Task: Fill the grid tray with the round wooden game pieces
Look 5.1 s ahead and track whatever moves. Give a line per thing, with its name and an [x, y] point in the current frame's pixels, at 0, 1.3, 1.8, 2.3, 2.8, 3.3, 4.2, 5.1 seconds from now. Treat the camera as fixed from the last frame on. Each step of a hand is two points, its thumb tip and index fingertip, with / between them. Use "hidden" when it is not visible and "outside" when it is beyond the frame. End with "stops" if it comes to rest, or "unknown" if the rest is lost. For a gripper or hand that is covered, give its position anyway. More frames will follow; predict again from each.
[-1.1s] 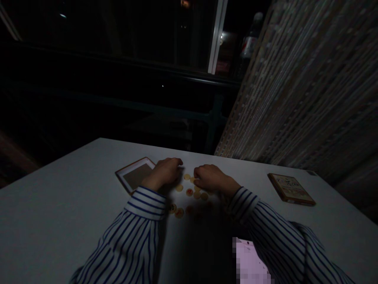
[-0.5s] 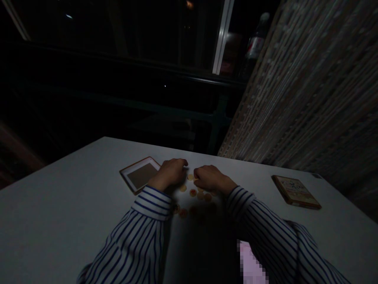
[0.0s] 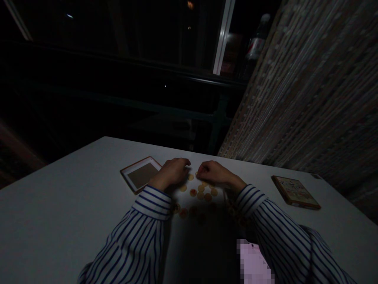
round wooden piece with red character: [191, 177] [191, 177] [191, 177] [191, 177] [191, 177] [192, 175] [194, 164] [195, 164]
left hand: [188, 170]/[190, 165] [200, 170]/[200, 167] [192, 173]/[193, 166] [193, 177]/[192, 180] [193, 177]/[192, 181] [193, 176]/[192, 179] [195, 165]/[198, 166] [194, 161]/[197, 164]
right hand: [198, 176]/[199, 175] [199, 167]/[199, 167] [204, 171]/[201, 168] [204, 174]/[200, 174] [202, 174]/[202, 174] [203, 174]/[204, 175] [205, 165]/[202, 164] [196, 164]/[195, 161]

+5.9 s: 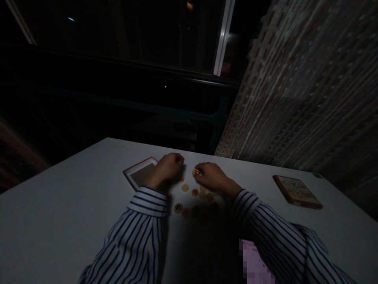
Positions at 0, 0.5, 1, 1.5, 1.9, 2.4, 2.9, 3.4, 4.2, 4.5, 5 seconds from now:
round wooden piece with black character: [185, 187] [185, 187] [184, 188] [185, 181] [187, 169] [190, 167] [186, 182] [188, 184] hidden hidden hidden
left hand: [182, 161]/[184, 162] [177, 167]/[178, 169] [177, 170]/[180, 170] [177, 168]/[181, 168] [186, 169]/[188, 168] [193, 171]/[192, 168] [185, 187]/[185, 184] [188, 188]/[186, 184] stops
right hand: [196, 174]/[196, 174] [195, 180]/[195, 178] [185, 189]/[185, 184] [186, 183]/[185, 182] [190, 170]/[189, 171] [194, 165]/[191, 167] [202, 170]/[201, 171] [216, 178]/[214, 180] [219, 194]/[216, 191] stops

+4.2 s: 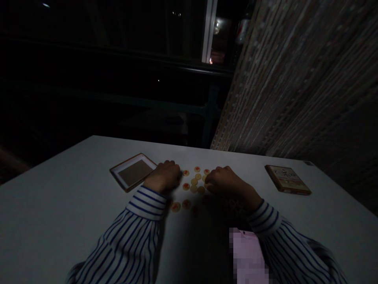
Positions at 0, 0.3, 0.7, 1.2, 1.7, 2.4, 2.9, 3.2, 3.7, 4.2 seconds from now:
round wooden piece with red character: [207, 185] [207, 185] [207, 184] [207, 170] [208, 166] [208, 170] [209, 180] [209, 183] stops
left hand: [177, 180]/[176, 176] [177, 180]/[176, 177] [179, 181]/[176, 178] [200, 173]/[200, 166] [209, 170]/[206, 165] [202, 170]/[202, 167] [201, 175]/[199, 175] [202, 176]/[198, 178] stops
right hand: [211, 187]/[208, 184] [208, 186]/[209, 186] [209, 185]/[209, 185] [209, 173]/[206, 171] [210, 166]/[208, 164] [209, 171]/[207, 169] [211, 179]/[209, 180] [211, 182]/[209, 184] stops

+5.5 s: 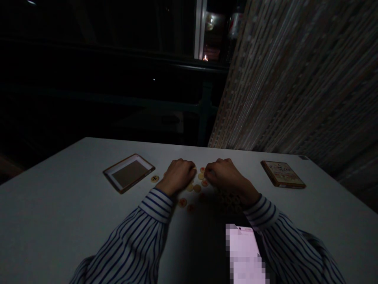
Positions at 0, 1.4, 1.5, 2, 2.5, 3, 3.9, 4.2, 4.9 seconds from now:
round wooden piece with red character: [194, 170] [189, 151] [188, 151] [188, 152] [189, 155] [187, 158] [191, 169] [192, 173] [191, 174]
left hand: [197, 169]/[195, 171] [188, 151]/[190, 147] [187, 151]/[189, 146] [186, 151]/[189, 146] [188, 155]/[191, 151] [187, 155]/[188, 154] [164, 154]/[165, 156] [162, 159]/[162, 155] [174, 162]/[174, 159]
right hand: [207, 172]/[208, 173] [209, 166]/[207, 167] [209, 166]/[207, 167] [209, 165]/[207, 167] [204, 164]/[202, 160] [189, 164]/[187, 155] [191, 171]/[192, 168] [192, 175]/[191, 171] [201, 175]/[200, 173]

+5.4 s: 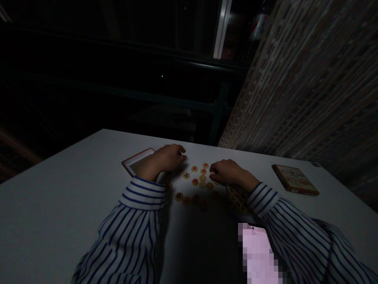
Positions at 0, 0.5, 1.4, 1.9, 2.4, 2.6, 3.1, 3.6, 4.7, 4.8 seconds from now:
round wooden piece with red character: [212, 174] [210, 169] [212, 161] [213, 160] [214, 159] [214, 159] [213, 162] [211, 169] hidden hidden
left hand: [187, 157]/[185, 153] [191, 157]/[192, 154] [214, 162]/[211, 161] [216, 164]/[214, 160] [215, 162]/[216, 159] [214, 162]/[216, 157] [211, 165]/[214, 163] [199, 165]/[203, 163] [198, 166]/[200, 161] [198, 165]/[200, 162]
right hand: [212, 175]/[213, 173] [211, 171]/[209, 170] [215, 160]/[211, 159] [215, 160]/[213, 158] [218, 162]/[215, 156] [217, 165]/[214, 155] [215, 167]/[211, 162] [212, 173]/[213, 170] [211, 186]/[209, 181] [211, 187]/[208, 184]

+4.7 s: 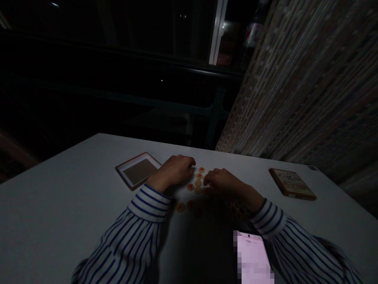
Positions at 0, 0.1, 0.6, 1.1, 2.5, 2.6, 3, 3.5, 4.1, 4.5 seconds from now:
round wooden piece with red character: [205, 190] [205, 190] [206, 189] [210, 174] [211, 168] [211, 168] [210, 169] [208, 177] [207, 187] [207, 187]
left hand: [193, 170]/[195, 166] [193, 170]/[195, 166] [192, 170]/[196, 167] [199, 170]/[202, 167] [211, 172]/[210, 167] [211, 172]/[210, 167] [209, 172]/[208, 168] [201, 181]/[204, 179] [199, 190]/[202, 191] [198, 189]/[203, 190]
right hand: [207, 191]/[205, 186] [206, 193]/[204, 189] [207, 191]/[206, 190] [213, 174]/[211, 173] [213, 169]/[212, 166] [213, 169]/[212, 166] [212, 172]/[210, 166] [209, 181]/[206, 177] [209, 190]/[208, 187] [208, 190]/[208, 188]

